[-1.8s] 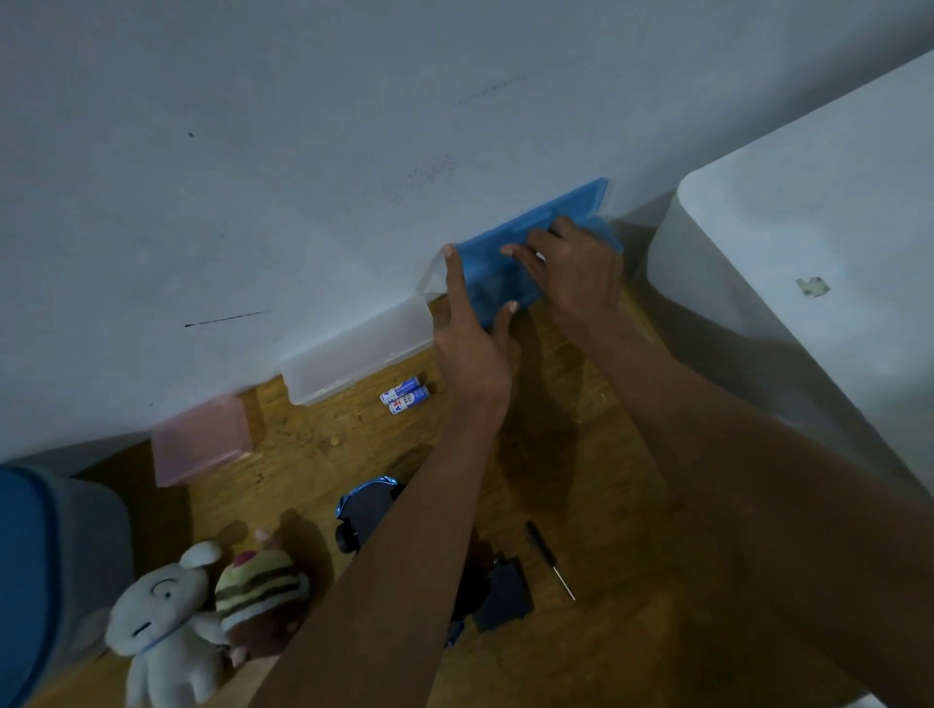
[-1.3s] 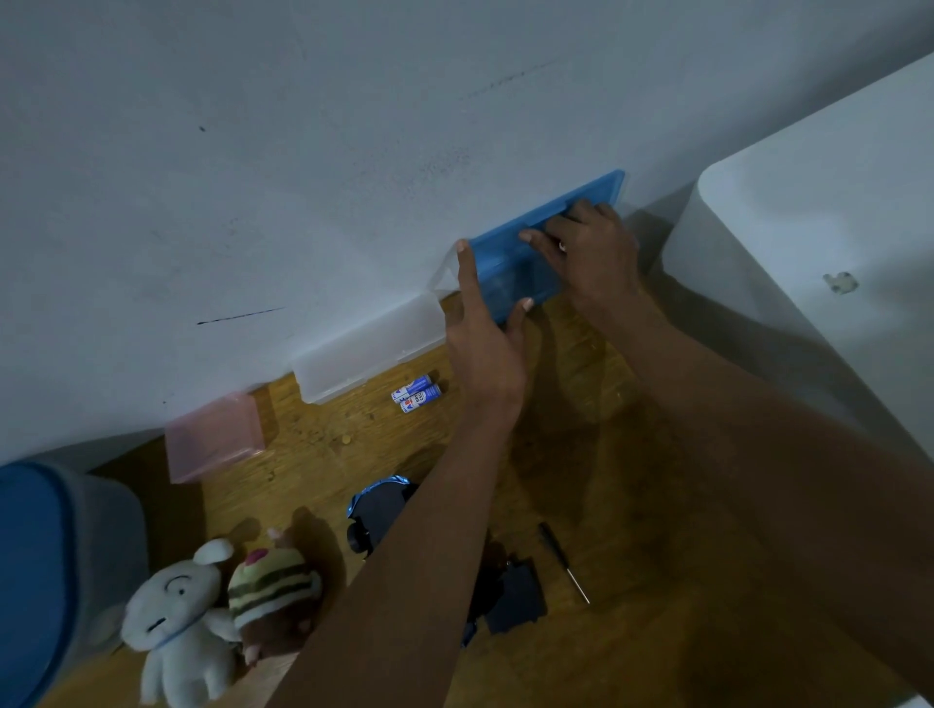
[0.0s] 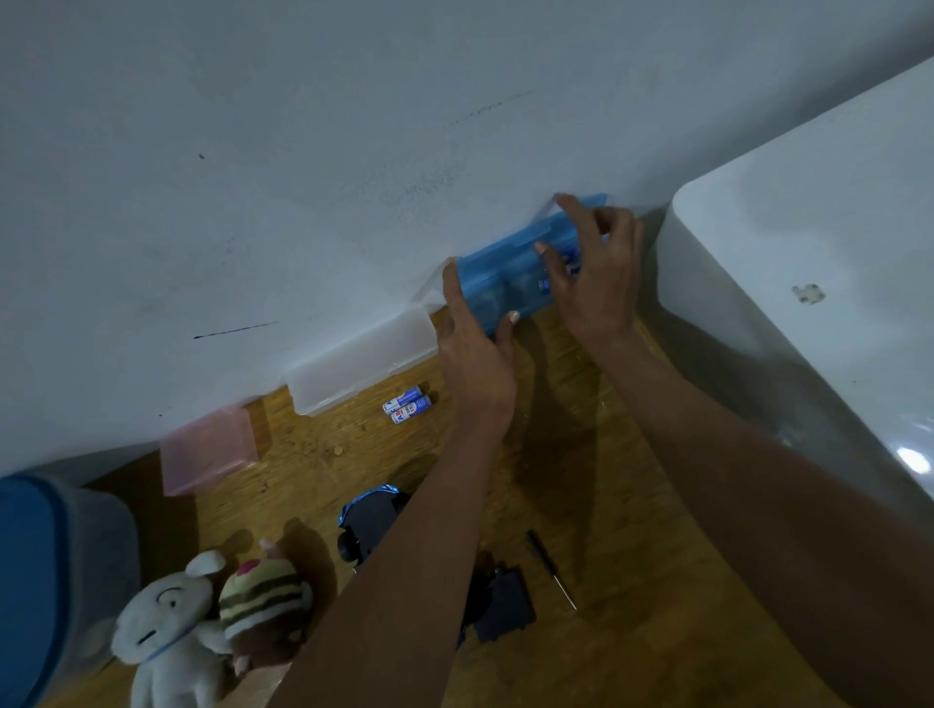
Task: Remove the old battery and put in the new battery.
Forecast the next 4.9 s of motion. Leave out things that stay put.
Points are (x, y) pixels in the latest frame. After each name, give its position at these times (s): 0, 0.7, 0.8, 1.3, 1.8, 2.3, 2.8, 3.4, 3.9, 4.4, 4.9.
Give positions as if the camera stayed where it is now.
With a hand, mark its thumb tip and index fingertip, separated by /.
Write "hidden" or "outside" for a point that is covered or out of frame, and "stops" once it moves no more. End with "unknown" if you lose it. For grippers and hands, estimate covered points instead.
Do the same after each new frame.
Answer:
blue plastic case: (525, 267) (536, 274) (536, 275) (540, 279) stops
blue and white AA battery: (403, 400) (403, 400) (403, 400) (403, 400) (403, 400) (403, 400) (403, 400) (403, 400) (388, 410) (369, 422) (344, 439)
blue and white AA battery: (412, 410) (412, 410) (412, 410) (412, 410) (412, 410) (412, 410) (412, 410) (412, 410) (400, 407) (385, 404) (363, 398)
blue and white AA battery: hidden hidden hidden (486, 429) (485, 433) (484, 438) (469, 416) hidden hidden hidden hidden
blue and black toy car: (374, 521) (374, 521) (374, 521) (374, 521) (374, 521) (412, 556) (416, 554) (350, 483) (358, 476) (347, 495) (308, 525)
left hand: (509, 312)/(442, 263) (504, 307)/(484, 281) (501, 310)/(487, 284) (497, 322)/(482, 281) (385, 461)/(379, 432) (445, 625)/(359, 497) (460, 673)/(388, 509) (381, 584)/(297, 462) (392, 569)/(305, 449) (378, 587)/(288, 470) (345, 636)/(230, 495)
right hand: (542, 241)/(563, 205) (555, 281)/(573, 257) (555, 280)/(575, 249) (557, 278)/(573, 244) (459, 456)/(442, 425) (488, 457)/(479, 429) (462, 437)/(461, 419) (408, 404)/(388, 378) (398, 428)/(399, 395) (419, 429)/(414, 406) (315, 404)/(341, 433)

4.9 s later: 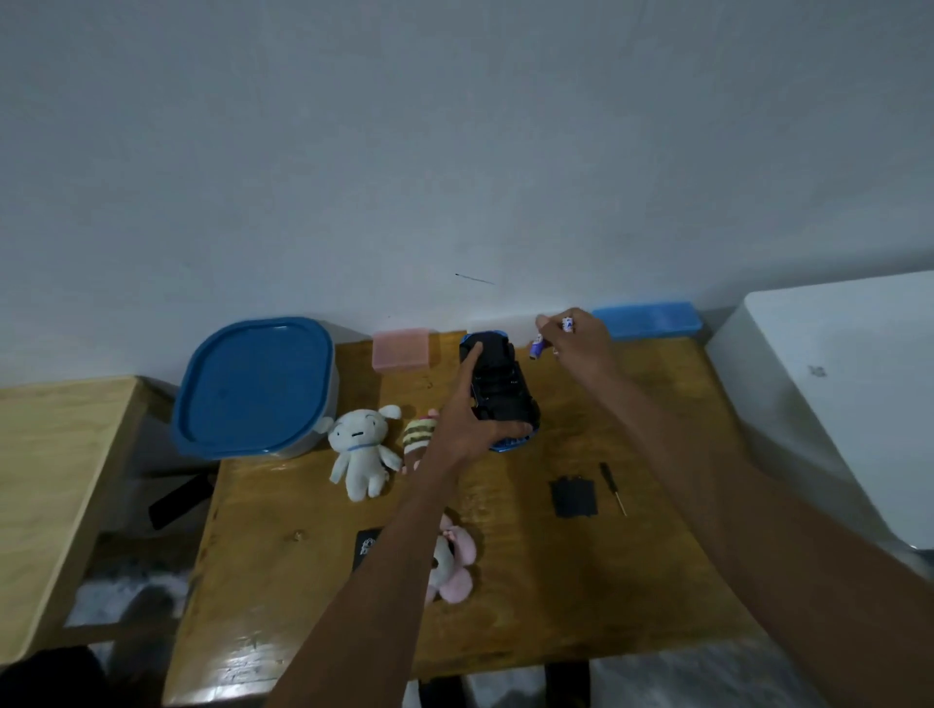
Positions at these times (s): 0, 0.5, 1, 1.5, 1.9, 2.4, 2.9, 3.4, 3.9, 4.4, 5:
blue and white AA battery: (539, 347) (516, 352) (505, 367) (500, 379) (496, 378) (493, 370) (498, 375) (496, 382) hidden hidden (506, 388)
blue and white AA battery: (568, 324) (551, 330) (544, 347) (541, 358) (545, 359) (533, 358) (548, 352) (529, 379) (506, 388) (507, 393) (509, 399)
blue and black toy car: (499, 388) (508, 378) (508, 387) (509, 398) (506, 399) (505, 391) (504, 397) (501, 402) (509, 408) stops
left hand: (532, 431)/(481, 349) (547, 416)/(494, 331) (534, 426)/(488, 341) (539, 440)/(493, 351) (526, 439)/(485, 353) (530, 430)/(482, 344) (526, 432)/(481, 350) (524, 437)/(480, 355) (531, 445)/(496, 355) (523, 447)/(495, 360) (526, 448)/(491, 362)
right hand: (544, 317)/(546, 339) (514, 321)/(536, 333) (507, 347)/(536, 350) (501, 364)/(532, 365) (511, 365)/(526, 374) (504, 359)/(523, 374) (528, 341)/(519, 354) (515, 355)/(515, 350) (493, 382)/(498, 365) (499, 395)/(493, 386) (527, 334)/(523, 384)

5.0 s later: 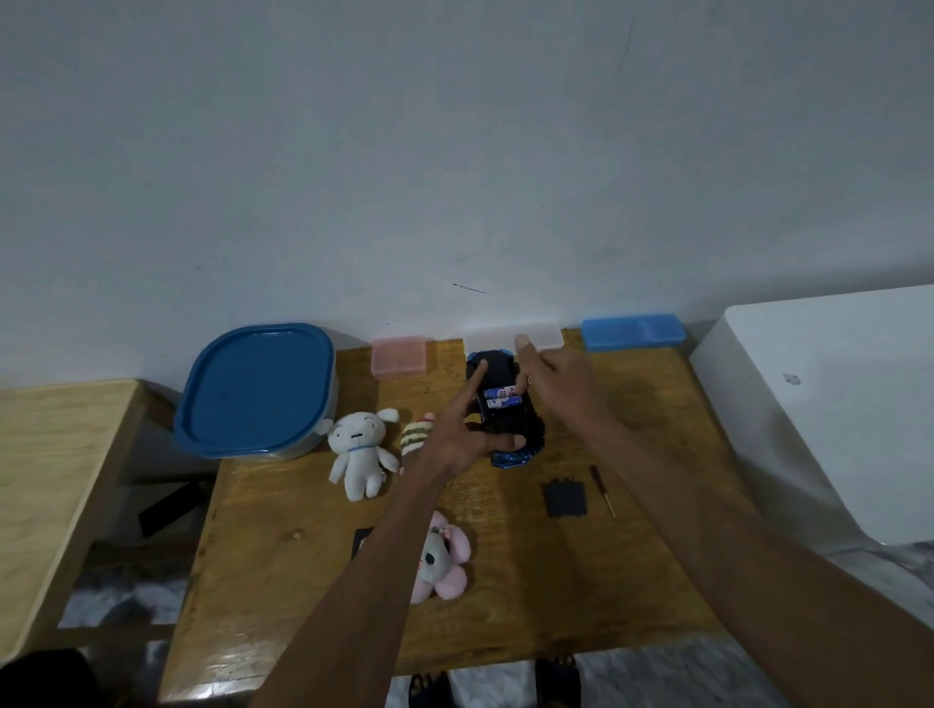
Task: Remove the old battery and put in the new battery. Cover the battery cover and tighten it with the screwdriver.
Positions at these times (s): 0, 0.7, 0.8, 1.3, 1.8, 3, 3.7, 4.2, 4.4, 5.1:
blue and white AA battery: (501, 391) (490, 380) (490, 380) (489, 382) (492, 373) (511, 388) (495, 385) hidden hidden hidden
blue and white AA battery: (504, 401) (492, 392) (490, 391) (489, 394) (493, 385) (514, 398) (497, 397) hidden hidden hidden
blue and white AA battery: hidden (509, 385) (508, 388) (505, 391) (498, 395) (518, 410) (500, 408) (503, 410) hidden hidden
blue and black toy car: (505, 407) (496, 396) (496, 397) (495, 399) (492, 388) (513, 400) (497, 399) stops
black battery cover: (565, 498) (565, 498) (565, 498) (565, 498) (565, 498) (559, 496) (563, 409) (501, 390) (496, 399) (500, 407)
left hand: (519, 447)/(487, 367) (513, 436)/(478, 355) (512, 435)/(477, 355) (508, 442)/(472, 358) (513, 434)/(474, 353) (528, 451)/(492, 362) (504, 449)/(478, 356) (503, 454)/(485, 360) stops
right hand: (522, 339)/(517, 387) (508, 358)/(509, 353) (509, 363)/(513, 358) (511, 379)/(521, 379) (510, 384)/(518, 390) (559, 492)/(573, 480) (580, 391)/(582, 386) (509, 363)/(508, 358) (507, 372)/(506, 366) (509, 378)/(508, 374)

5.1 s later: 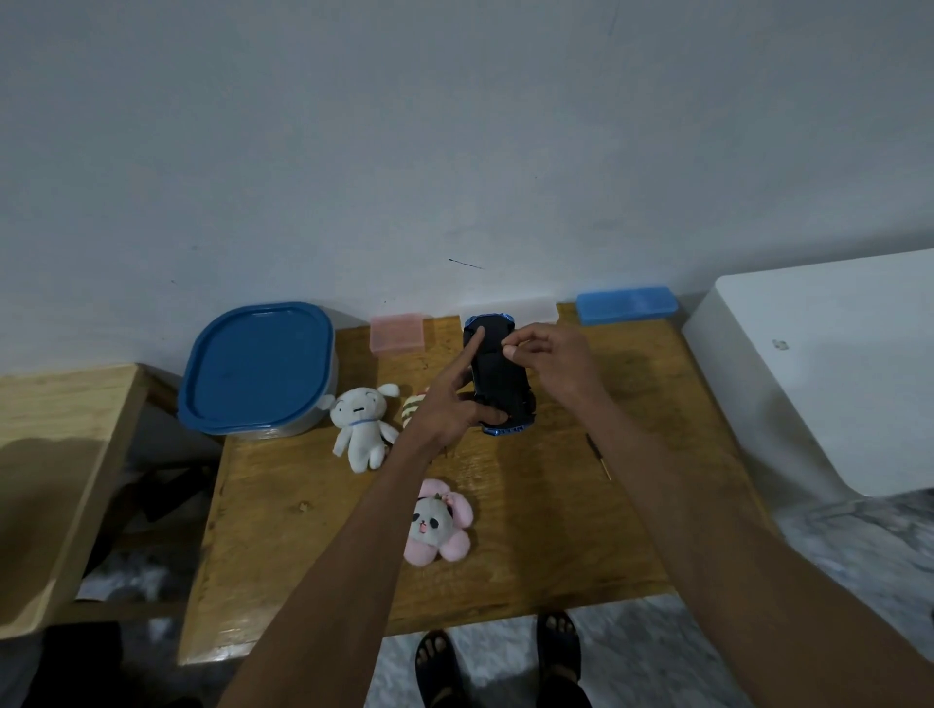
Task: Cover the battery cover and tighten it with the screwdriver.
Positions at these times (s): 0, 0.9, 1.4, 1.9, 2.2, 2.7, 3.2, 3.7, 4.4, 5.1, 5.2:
blue and black toy car: (499, 374) (508, 367) (514, 365) (515, 381) (526, 391) (530, 374) (516, 358) (512, 359) (516, 370) stops
black battery cover: (499, 371) (509, 366) (515, 363) (517, 377) (529, 388) (535, 371) (517, 353) (512, 355) (516, 365) stops
small black screwdriver: (600, 458) hidden hidden hidden (597, 438) (590, 354) (546, 310) (539, 310) (529, 307) (536, 309) (541, 309)
left hand: (501, 425)/(483, 334) (510, 416)/(505, 345) (517, 413)/(509, 340) (517, 423)/(510, 358) (527, 436)/(522, 371) (533, 420)/(527, 351) (520, 406)/(512, 334) (515, 405)/(507, 333) (521, 414)/(511, 344) stops
right hand: (507, 347)/(506, 343) (513, 340)/(536, 333) (520, 340)/(521, 345) (589, 424)/(592, 430) (591, 446)/(593, 443) (590, 345)/(588, 342) (555, 305)/(556, 308) (549, 306)/(551, 306) (528, 313)/(533, 298) (527, 313)/(546, 309) (528, 313)/(552, 307)

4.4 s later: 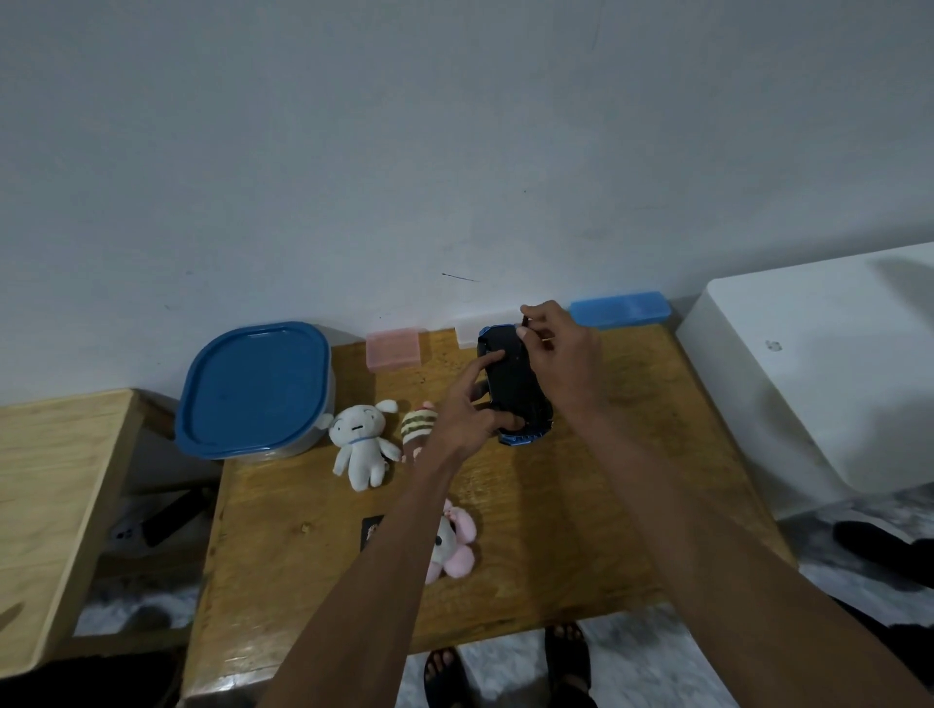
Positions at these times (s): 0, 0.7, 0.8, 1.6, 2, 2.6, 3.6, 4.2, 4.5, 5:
blue and black toy car: (514, 384) (515, 385) (516, 386) (520, 387) (522, 388) (525, 393) (522, 399) (524, 408) (518, 390) (523, 396)
black battery cover: (514, 381) (515, 382) (516, 383) (520, 385) (522, 385) (524, 390) (522, 395) (525, 400) (521, 381) (533, 390)
small black screwdriver: (524, 326) (532, 326) (537, 326) (539, 329) (540, 326) (537, 328) (537, 338) (569, 332) (578, 325) (599, 335)
left hand: (520, 427)/(508, 358) (522, 430)/(506, 359) (522, 432)/(507, 360) (528, 433)/(510, 363) (530, 432)/(511, 362) (530, 437)/(513, 364) (533, 440)/(514, 373) (539, 426)/(525, 368) (527, 412)/(519, 338) (527, 378)/(520, 347)
right hand: (524, 327)/(528, 311) (522, 327)/(541, 322) (523, 327)/(547, 320) (528, 329)/(551, 319) (536, 327)/(543, 313) (531, 330)/(541, 321) (531, 336)/(541, 330) (568, 316)/(584, 317) (586, 306)/(596, 309) (610, 314)/(620, 316)

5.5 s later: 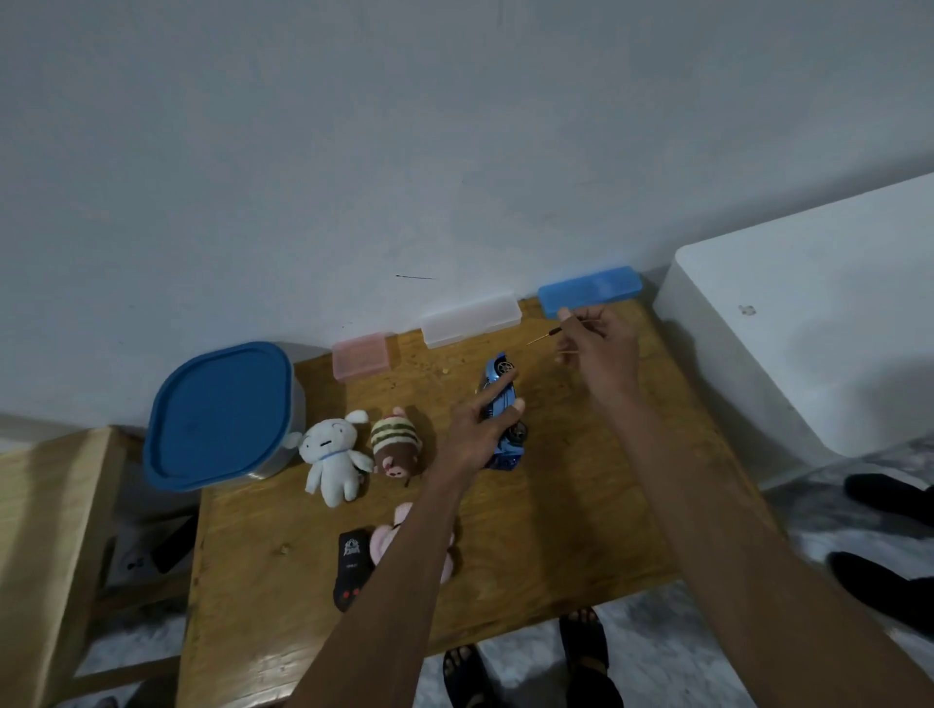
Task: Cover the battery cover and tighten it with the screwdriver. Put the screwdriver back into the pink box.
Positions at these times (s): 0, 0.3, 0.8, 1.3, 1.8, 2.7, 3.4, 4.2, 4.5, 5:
blue and black toy car: (504, 412) (506, 419) (520, 421) stops
small black screwdriver: (556, 331) (545, 343) (561, 371) (552, 359) (420, 337) hidden (372, 321) (354, 354) (362, 353) hidden
left hand: (521, 401)/(519, 366) (524, 422)/(525, 387) (553, 437)/(539, 402) (545, 408)/(508, 381) (369, 371)/(359, 357) (340, 372)/(337, 348) (335, 369)/(306, 328) (338, 368)/(308, 327) (339, 364)/(301, 329) (347, 367)/(342, 351)
right hand: (565, 314)/(567, 322) (551, 359)/(551, 347) (559, 382)/(556, 370) (544, 364)/(544, 356) (419, 342)/(408, 336) (378, 361)/(368, 343) (365, 327)/(380, 314) (364, 346)/(371, 337) (369, 330)/(371, 324) (373, 355)/(374, 344)

